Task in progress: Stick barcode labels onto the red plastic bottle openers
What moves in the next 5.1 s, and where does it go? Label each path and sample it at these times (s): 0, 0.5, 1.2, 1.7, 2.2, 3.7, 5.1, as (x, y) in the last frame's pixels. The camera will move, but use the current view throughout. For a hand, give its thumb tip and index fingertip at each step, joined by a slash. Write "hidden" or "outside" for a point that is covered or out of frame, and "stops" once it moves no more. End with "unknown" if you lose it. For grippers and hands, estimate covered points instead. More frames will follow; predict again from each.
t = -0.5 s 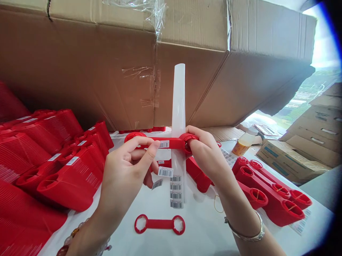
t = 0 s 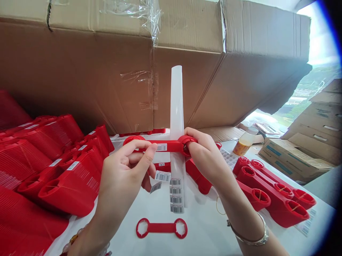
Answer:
bunch of red plastic bottle openers: (160, 146) (161, 146) (162, 147) (161, 144) (155, 146) (162, 150) (162, 154)
white label backing strip: (177, 137) (178, 138) (178, 138) (176, 134) (171, 141) (184, 126) (179, 127)
barcode label: (161, 147) (161, 148) (162, 149) (160, 146) (160, 146) (172, 153) hidden
barcode label: (163, 176) (162, 186) (164, 183) (155, 171) (85, 113) hidden (155, 159)
barcode label: (156, 188) (155, 197) (157, 194) hidden hidden hidden (136, 203)
left hand: (157, 144)/(155, 153) (154, 144)/(154, 155) (159, 146)/(154, 156) (155, 143)/(134, 153) (137, 151)/(100, 137) (126, 148)/(133, 158) (147, 153)/(147, 155)
right hand: (188, 145)/(184, 148) (188, 146)/(185, 149) (190, 147)/(186, 150) (186, 145)/(184, 148) (180, 148)/(173, 147) (187, 140)/(184, 138) (189, 150)/(181, 153)

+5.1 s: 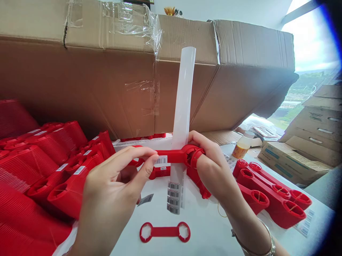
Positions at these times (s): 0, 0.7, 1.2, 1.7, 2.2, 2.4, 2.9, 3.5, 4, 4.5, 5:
bunch of red plastic bottle openers: (167, 156) (168, 156) (170, 158) (164, 152) (158, 154) (162, 152) (168, 150) (168, 157) (169, 149) (169, 156) (170, 158)
white label backing strip: (181, 132) (180, 131) (182, 129) (181, 128) (178, 128) (180, 126) (194, 111) (195, 112) (187, 121) (183, 120) (182, 117)
barcode label: (161, 161) (163, 160) (165, 160) (163, 153) (155, 156) (159, 154) (168, 153) (176, 162) hidden hidden hidden
barcode label: (146, 200) (150, 196) (153, 193) (120, 158) (88, 125) (79, 121) hidden hidden hidden (158, 160) (162, 163)
left hand: (154, 156)/(154, 157) (157, 155)/(159, 157) (159, 158)/(157, 157) (153, 147)/(126, 138) (165, 153)/(128, 130) (155, 148)/(119, 124) (147, 141)/(145, 144) (144, 156)/(156, 155) (140, 138)/(137, 135) (153, 156)/(140, 141) (158, 158)/(149, 150)
right hand: (190, 153)/(183, 155) (190, 152)/(183, 155) (192, 155)/(192, 158) (187, 151)/(184, 151) (180, 154)/(177, 154) (183, 150)/(180, 150) (193, 149)/(191, 147) (189, 143)/(187, 138) (193, 147)/(191, 145) (192, 153)/(187, 153) (192, 155)/(188, 155)

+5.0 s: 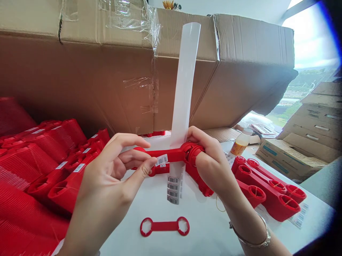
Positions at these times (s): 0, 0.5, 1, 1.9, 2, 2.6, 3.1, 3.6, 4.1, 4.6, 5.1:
bunch of red plastic bottle openers: (169, 155) (169, 155) (167, 156) (164, 148) (166, 148) (175, 149) (170, 146) (176, 138) (176, 135) (170, 144) (169, 148)
white label backing strip: (181, 114) (180, 115) (176, 110) (188, 112) (186, 117) (190, 124) (187, 122) (193, 116) (199, 109) (185, 118) (184, 120)
barcode label: (161, 160) (161, 159) (159, 158) (163, 148) (165, 149) (185, 160) hidden hidden hidden hidden hidden
barcode label: hidden hidden hidden hidden hidden hidden hidden hidden hidden (166, 168) (158, 182)
left hand: (157, 155)/(148, 147) (156, 156)/(146, 149) (154, 151)/(146, 145) (148, 138)/(140, 138) (149, 139)/(143, 139) (155, 161)/(155, 144) (145, 151)/(140, 134) (153, 148)/(134, 132) (170, 160)/(172, 166) (166, 155)/(162, 160) (161, 149)/(156, 159)
right hand: (191, 152)/(187, 152) (189, 151)/(184, 151) (185, 153)/(184, 155) (186, 148)/(179, 140) (188, 147)/(179, 136) (191, 141)/(186, 133) (185, 142)/(180, 136) (196, 140)/(188, 133) (200, 140)/(192, 133) (187, 142)/(180, 140) (188, 146)/(179, 142)

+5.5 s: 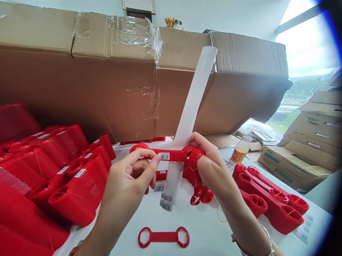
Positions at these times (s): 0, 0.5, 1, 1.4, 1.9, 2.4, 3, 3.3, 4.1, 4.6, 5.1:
bunch of red plastic bottle openers: (171, 155) (170, 147) (157, 160) (160, 154) (165, 154) (171, 159) (173, 152) (171, 155) (173, 161) stops
white label backing strip: (185, 127) (184, 132) (174, 136) (178, 136) (180, 133) (184, 136) (188, 129) (184, 126) (180, 132) (180, 132) (182, 129)
barcode label: (164, 156) (166, 147) (152, 160) (157, 153) (162, 155) (174, 161) (198, 179) (191, 184) (190, 191) stops
barcode label: (160, 187) (133, 158) (105, 128) (104, 124) hidden hidden hidden (140, 150) (163, 165) (162, 165) (163, 162)
right hand: (187, 152)/(180, 149) (186, 150)/(179, 144) (176, 159)/(168, 153) (178, 154)/(170, 146) (181, 151)/(174, 145) (183, 149)/(181, 141) (188, 150)/(181, 138) (184, 153)/(176, 142) (179, 156)/(172, 145) stops

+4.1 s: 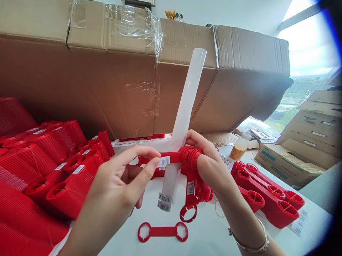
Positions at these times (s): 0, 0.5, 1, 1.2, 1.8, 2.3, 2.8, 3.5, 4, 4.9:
bunch of red plastic bottle openers: (174, 158) (175, 158) (174, 157) (173, 156) (167, 154) (173, 151) (175, 151) (185, 142) (178, 151) (179, 156)
white label backing strip: (181, 128) (181, 128) (183, 125) (186, 118) (185, 123) (190, 126) (192, 123) (209, 110) (190, 120) (189, 117)
barcode label: (191, 188) (191, 188) (190, 189) (187, 188) (179, 187) hidden hidden hidden hidden hidden
barcode label: (164, 161) (163, 161) (163, 159) (162, 157) (161, 153) (175, 151) (187, 172) (199, 166) (189, 175) (186, 182)
barcode label: hidden hidden hidden hidden hidden hidden hidden hidden (165, 192) (162, 199)
left hand: (161, 158)/(157, 160) (161, 157)/(157, 159) (162, 156)/(158, 161) (157, 152)/(150, 153) (152, 147)/(135, 139) (141, 144)/(144, 149) (146, 155)/(142, 145) (177, 170)/(175, 181) (166, 155)/(158, 167) (166, 154)/(160, 168)
right hand: (179, 152)/(172, 141) (181, 153)/(173, 142) (180, 153)/(172, 143) (181, 152)/(172, 138) (176, 153)/(170, 136) (186, 144)/(184, 135) (186, 144)/(183, 135) (202, 143)/(197, 129) (189, 148)/(181, 137) (185, 151)/(177, 139)

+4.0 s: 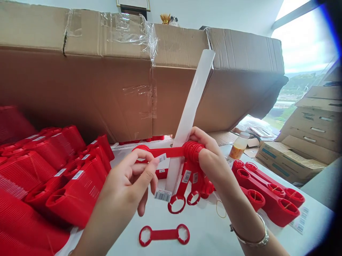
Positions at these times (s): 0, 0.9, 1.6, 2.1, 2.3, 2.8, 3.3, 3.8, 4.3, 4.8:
bunch of red plastic bottle openers: (175, 153) (176, 158) (174, 155) (168, 155) (162, 159) (168, 154) (171, 154) (173, 150) (184, 138) (176, 154)
white label backing strip: (186, 122) (185, 119) (190, 113) (186, 121) (182, 124) (190, 116) (190, 119) (192, 119) (212, 109) (191, 117)
barcode label: (186, 176) (184, 184) (180, 180) (178, 183) (172, 185) (182, 177) hidden hidden hidden hidden
barcode label: (161, 159) (164, 161) (163, 156) (161, 155) (155, 159) (161, 155) (176, 174) (183, 174) (190, 163) (179, 176)
barcode label: (163, 195) (159, 202) (157, 179) (108, 128) (119, 128) (124, 134) (124, 140) (116, 133) (158, 155) (158, 160)
left hand: (163, 157)/(156, 170) (162, 156)/(158, 171) (159, 152)/(141, 165) (156, 155)/(121, 157) (164, 158)/(133, 149) (141, 153)/(113, 139) (133, 156)/(113, 143) (134, 152)/(108, 142) (167, 177)/(150, 159) unknown
right hand: (186, 149)/(178, 139) (183, 153)/(174, 141) (181, 149)/(174, 139) (181, 153)/(173, 141) (176, 156)/(167, 144) (182, 149)/(178, 137) (181, 149)/(178, 134) (186, 149)/(181, 134) (198, 141)/(197, 128) (186, 151)/(179, 138)

